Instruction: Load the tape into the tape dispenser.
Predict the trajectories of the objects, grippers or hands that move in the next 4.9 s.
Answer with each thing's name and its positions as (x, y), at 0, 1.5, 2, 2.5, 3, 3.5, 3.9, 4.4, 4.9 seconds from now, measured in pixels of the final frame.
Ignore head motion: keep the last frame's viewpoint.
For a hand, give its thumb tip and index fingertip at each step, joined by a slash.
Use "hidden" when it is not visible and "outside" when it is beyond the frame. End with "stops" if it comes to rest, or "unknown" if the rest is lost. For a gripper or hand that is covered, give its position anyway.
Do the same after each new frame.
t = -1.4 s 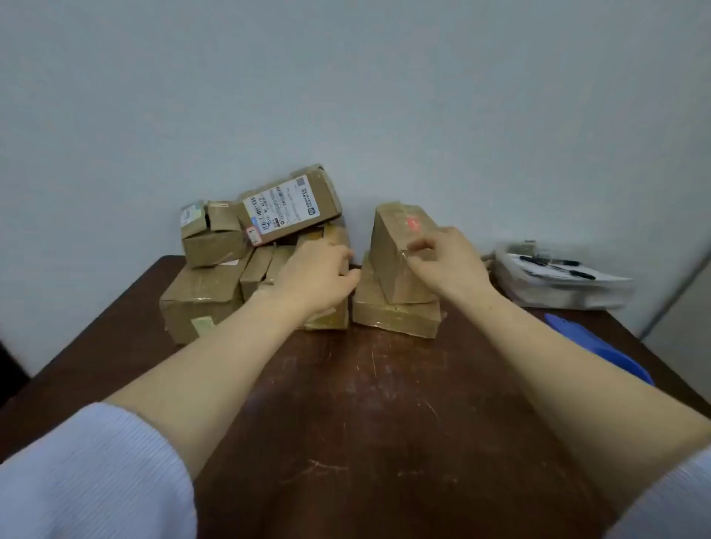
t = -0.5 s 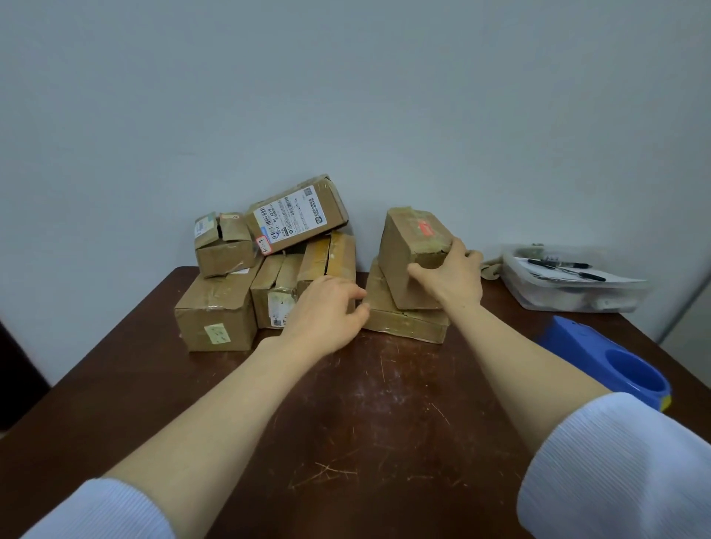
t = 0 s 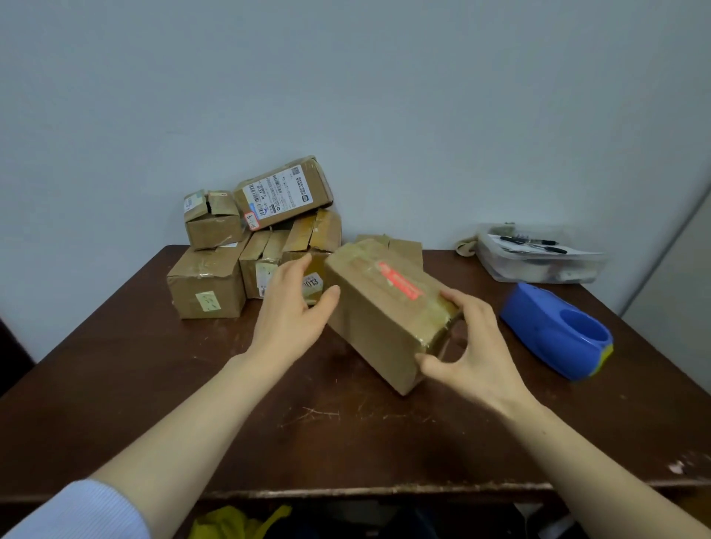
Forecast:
cardboard box with red mark: (389, 315) (366, 362) (372, 356) (363, 365) stops
blue tape dispenser: (555, 330) (555, 330) (547, 318) (520, 301) (499, 278) (499, 263) (499, 258) (484, 260) (489, 252)
yellowish tape roll: (603, 357) (603, 357) (569, 348) (530, 338) (484, 327) (488, 322) (483, 315) (469, 313) (463, 305)
left hand: (335, 283)/(311, 246) (402, 339)/(394, 289) (416, 340)/(402, 289) (419, 342)/(388, 282) (387, 328)/(347, 277) (413, 244)/(432, 239) (428, 225)/(453, 219) (418, 217)/(439, 228) (431, 227)/(440, 217)
right hand: (414, 360)/(436, 286) (417, 322)/(402, 298) (529, 335)/(568, 328) (525, 301)/(542, 309) (507, 247)/(496, 264) (491, 244)/(474, 253) (497, 231)/(475, 253) (496, 225)/(478, 247) (503, 214)/(478, 229)

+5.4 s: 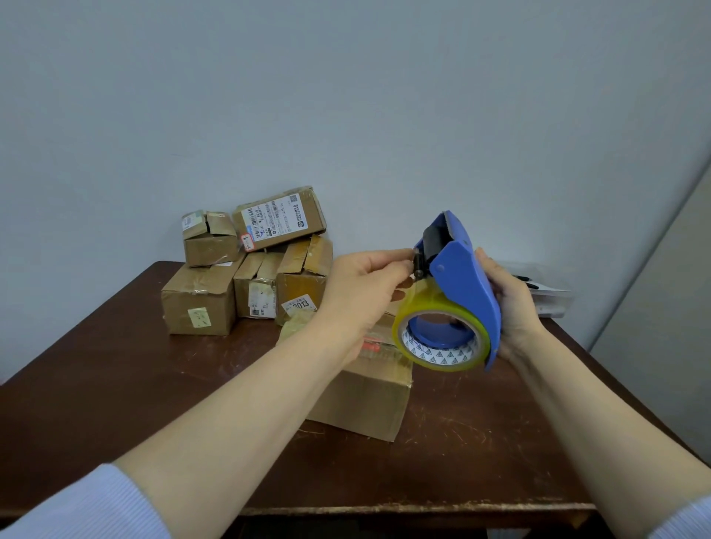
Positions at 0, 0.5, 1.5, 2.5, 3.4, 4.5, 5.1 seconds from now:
blue tape dispenser: (464, 282) (450, 282) (445, 275) (434, 277) (426, 304) (479, 354) (461, 393)
yellowish tape roll: (441, 328) (431, 331) (422, 326) (406, 323) (421, 351) (384, 383) (455, 403)
left hand: (411, 265)/(418, 250) (419, 277)/(417, 252) (412, 281)/(399, 246) (378, 252)/(382, 256) (335, 245)/(336, 247) (391, 224)/(399, 244) (429, 232)/(437, 250)
right hand: (476, 251)/(457, 261) (463, 252)/(446, 264) (456, 255)/(435, 268) (454, 251)/(427, 262) (425, 306)/(421, 315) (493, 336)/(462, 360) (449, 368)/(476, 385)

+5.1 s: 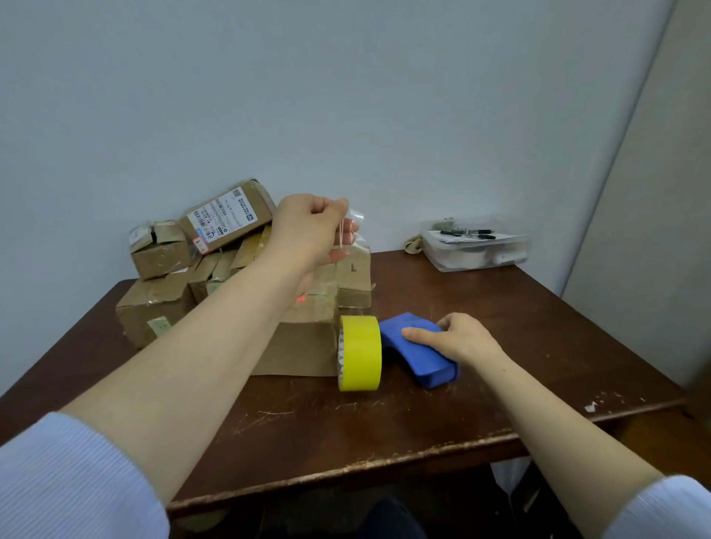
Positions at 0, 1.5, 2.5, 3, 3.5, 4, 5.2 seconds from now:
blue tape dispenser: (418, 349) (430, 374) (444, 337) (430, 353) (404, 340) (415, 307) (383, 292)
yellowish tape roll: (359, 353) (383, 344) (376, 345) (381, 352) (365, 348) (362, 344) (347, 341)
left hand: (342, 198)/(351, 214) (360, 203)/(351, 194) (377, 213)/(369, 202) (384, 214)/(375, 203) (366, 212)/(359, 200) (370, 206)/(360, 196) (362, 183)/(355, 172)
right hand: (402, 327)/(433, 339) (365, 330)/(395, 288) (451, 327)/(444, 331) (417, 339)/(448, 301) (400, 393)/(402, 331) (416, 327)/(446, 284) (385, 346)/(396, 305)

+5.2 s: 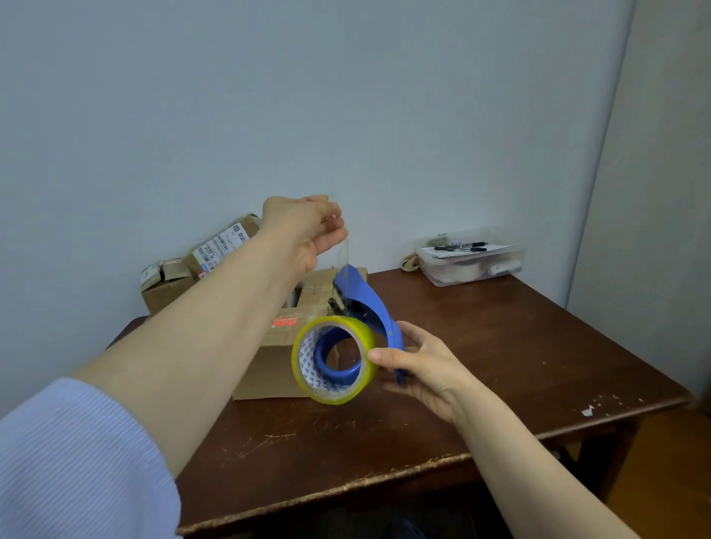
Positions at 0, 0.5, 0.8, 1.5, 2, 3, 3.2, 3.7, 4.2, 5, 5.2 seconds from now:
blue tape dispenser: (369, 311) (377, 306) (375, 312) (377, 313) (376, 307) (364, 232) (362, 231) (349, 231) (346, 238) (306, 239) (301, 237)
yellowish tape roll: (334, 359) (331, 348) (330, 347) (339, 367) (337, 364) (341, 297) (335, 289) (322, 290) (324, 297) (287, 294) (283, 291)
left hand: (338, 213)/(330, 204) (328, 204)/(323, 196) (333, 210)/(317, 196) (284, 261)/(269, 241) (284, 263)/(270, 250) (282, 298)/(281, 298) (297, 298)/(295, 302) (287, 288)/(280, 302) (289, 304)/(266, 284) (247, 261)/(271, 271) (248, 255)/(274, 279)
right hand: (368, 361)/(384, 322) (367, 369)/(372, 325) (365, 370)/(366, 329) (355, 383)/(390, 318) (363, 385)/(389, 312) (352, 310)/(390, 234) (347, 299)/(386, 236) (336, 297)/(368, 243) (346, 303)/(354, 255) (302, 311)/(330, 254) (296, 305)/(325, 252)

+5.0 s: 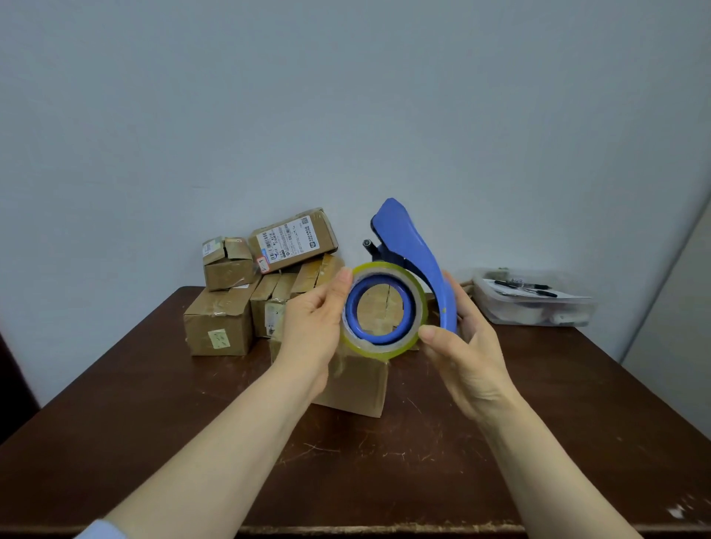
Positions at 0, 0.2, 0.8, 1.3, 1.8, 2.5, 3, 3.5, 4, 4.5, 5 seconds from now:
blue tape dispenser: (416, 256) (412, 252) (411, 254) (417, 271) (465, 275) (447, 293) (417, 360) (438, 344) (426, 353) (409, 346) (449, 342)
yellowish tape roll: (383, 310) (379, 305) (379, 301) (389, 313) (420, 302) (404, 329) (388, 395) (394, 349) (391, 325) (400, 311) (410, 295)
left hand: (350, 266)/(370, 282) (349, 259)/(366, 289) (413, 342)/(327, 240) (408, 358)/(352, 245) (342, 282)/(336, 283) (361, 325)/(365, 332) (355, 297)/(348, 312) (382, 334)/(381, 339) (387, 323)/(385, 330) (404, 303)/(402, 312) (391, 309)/(388, 307)
right hand: (415, 337)/(426, 274) (413, 331)/(422, 271) (412, 329)/(408, 277) (416, 305)/(406, 295) (459, 293)/(419, 286) (486, 300)/(413, 296) (435, 408)/(402, 369) (437, 397)/(426, 340) (418, 413)/(407, 346) (393, 398)/(392, 337) (409, 393)/(411, 326)

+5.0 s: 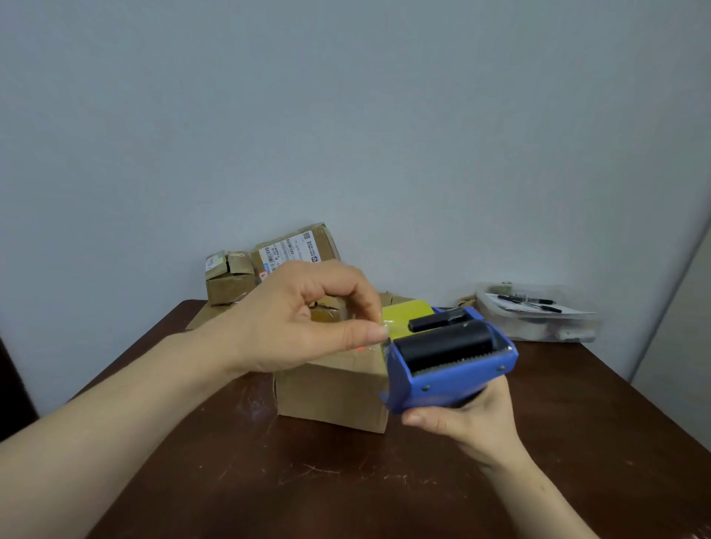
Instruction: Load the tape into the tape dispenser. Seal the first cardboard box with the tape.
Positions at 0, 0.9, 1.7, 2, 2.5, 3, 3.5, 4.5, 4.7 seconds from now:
blue tape dispenser: (448, 365) (419, 362) (381, 388) (426, 398) (474, 402) (463, 341) (412, 316) (383, 321) (381, 322)
yellowish tape roll: (408, 317) (401, 306) hidden hidden (483, 453) (474, 379) (428, 346) (403, 340) (402, 341)
left hand: (387, 332)/(385, 329) (384, 342)/(397, 338) (384, 281)/(383, 292) (352, 308)/(354, 311) (343, 322)/(338, 332) (319, 300)/(317, 306) (287, 315)/(284, 321) (280, 334)/(276, 352) (281, 334)/(282, 352)
right hand: (407, 418)/(409, 348) (393, 416)/(401, 331) (369, 442)/(372, 381) (434, 448)/(412, 404) (478, 433)/(464, 419) (448, 350)/(447, 352) (395, 294)/(417, 315) (354, 302)/(383, 310) (351, 304)/(380, 309)

